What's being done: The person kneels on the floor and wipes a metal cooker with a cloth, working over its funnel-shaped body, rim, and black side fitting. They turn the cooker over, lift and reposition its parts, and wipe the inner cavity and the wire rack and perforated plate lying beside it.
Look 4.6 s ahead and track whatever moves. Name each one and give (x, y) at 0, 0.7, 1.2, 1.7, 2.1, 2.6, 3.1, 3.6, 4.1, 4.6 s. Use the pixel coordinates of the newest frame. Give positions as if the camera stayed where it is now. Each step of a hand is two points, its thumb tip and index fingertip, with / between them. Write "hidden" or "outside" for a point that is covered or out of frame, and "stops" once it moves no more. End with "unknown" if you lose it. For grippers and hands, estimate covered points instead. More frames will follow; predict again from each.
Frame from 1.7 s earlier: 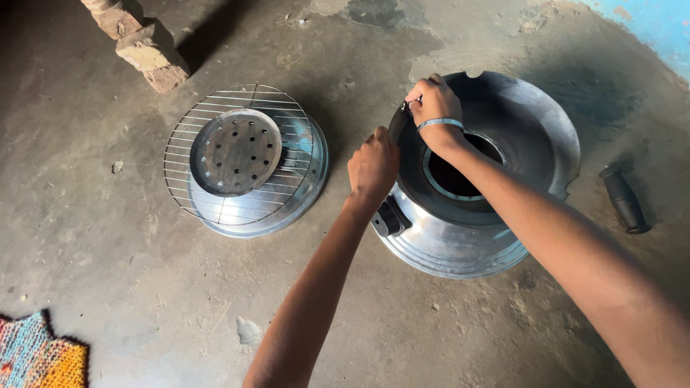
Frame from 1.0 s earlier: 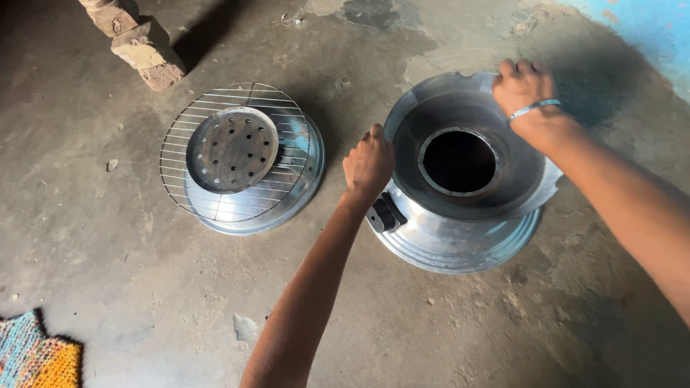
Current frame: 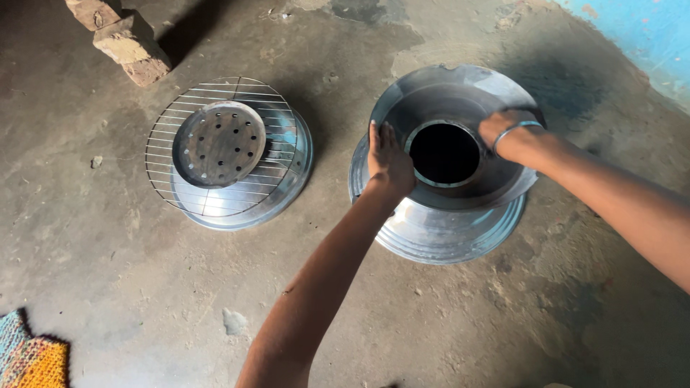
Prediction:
funnel-shaped metal cooker body: (445, 166) (448, 166) (448, 167) (449, 167) (447, 169) (449, 169) (445, 169) (474, 140) (496, 123) (489, 114)
black and white patterned cloth: hidden (417, 119) (434, 186) (434, 190) (434, 193) (528, 136) (534, 183) (601, 92) (528, 103) (507, 56)
left hand: (416, 178)/(401, 145) (394, 149)/(372, 105) (381, 153)/(359, 121) (381, 155)/(365, 122) (380, 156)/(365, 123) (467, 183)/(449, 154) (512, 187)/(489, 170) (521, 86)/(522, 108) (461, 44)/(489, 63) (436, 46)/(488, 66)
right hand: (498, 138)/(496, 140) (419, 117)/(414, 120) (443, 189)/(429, 187) (500, 155)/(496, 151) (436, 199)/(428, 199) (534, 138)/(528, 133) (541, 164)/(538, 167) (620, 75)/(610, 66) (543, 98)/(527, 83) (504, 39)/outside

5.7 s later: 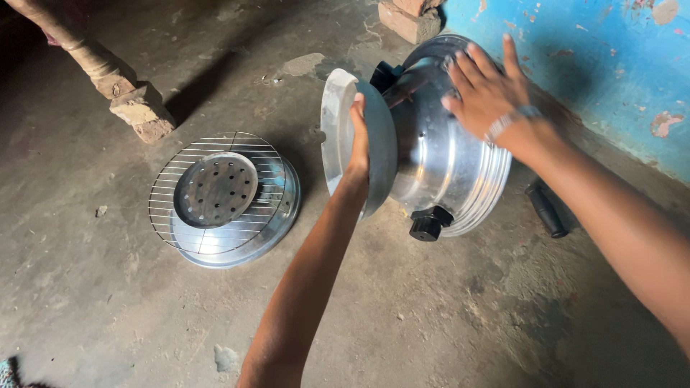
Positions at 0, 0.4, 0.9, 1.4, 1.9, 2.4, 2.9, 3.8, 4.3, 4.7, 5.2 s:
funnel-shaped metal cooker body: (418, 140) (420, 141) (445, 160) (427, 151) (443, 166) (436, 155) (429, 150) (421, 141) (422, 138) (424, 135) (420, 125)
black and white patterned cloth: (457, 78) (479, 106) (443, 106) (467, 121) (469, 86) (490, 103) (484, 121) (412, 102) (435, 96) (455, 90) (431, 104)
left hand: (355, 96)/(397, 105) (360, 95)/(398, 106) (407, 113)/(417, 121) (371, 108)/(409, 126) (395, 117)/(420, 132) (382, 98)/(422, 128) (370, 92)/(396, 106) (360, 91)/(406, 102) (362, 85)/(409, 101) (366, 81)/(384, 82) (405, 139)/(413, 132)
right hand: (446, 97)/(452, 62) (465, 132)/(471, 88) (436, 118)/(425, 100) (474, 158)/(469, 128) (472, 101)/(473, 105) (484, 124)/(487, 93) (478, 152)/(482, 118) (412, 127)/(409, 102) (430, 139)/(419, 118) (431, 123)/(447, 80) (426, 151)/(431, 117)

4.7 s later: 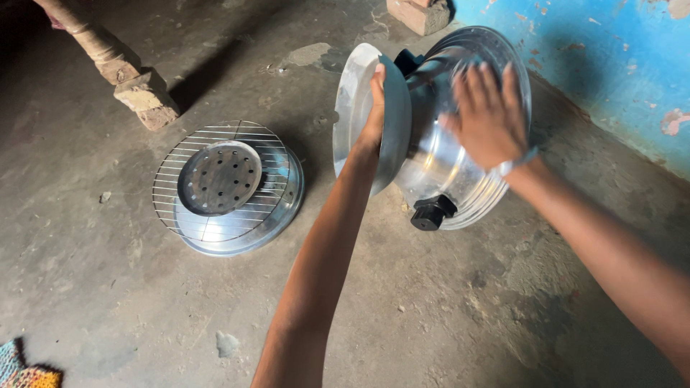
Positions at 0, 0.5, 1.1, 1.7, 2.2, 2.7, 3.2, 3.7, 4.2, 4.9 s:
funnel-shaped metal cooker body: (431, 127) (427, 117) (407, 130) (423, 128) (405, 124) (442, 138) (420, 127) (421, 119) (424, 120) (421, 127)
black and white patterned cloth: (466, 82) (440, 95) (406, 144) (423, 71) (431, 97) (455, 62) (458, 70) (468, 59) (466, 105) (464, 83)
left hand: (376, 69)/(392, 72) (412, 131)/(420, 124) (368, 121)/(381, 120) (409, 114)/(426, 110) (388, 109)/(405, 111) (432, 127)/(448, 135) (344, 110)/(361, 114) (446, 113)/(427, 76) (454, 105)/(430, 72) (451, 123)/(432, 83)
right hand: (440, 115)/(458, 71) (433, 144)/(439, 109) (422, 180)/(420, 167) (408, 88)/(416, 50) (429, 121)/(439, 83) (449, 76)/(463, 46) (458, 86)/(455, 61) (469, 72)/(471, 49) (477, 137)/(474, 106) (471, 103)/(468, 82)

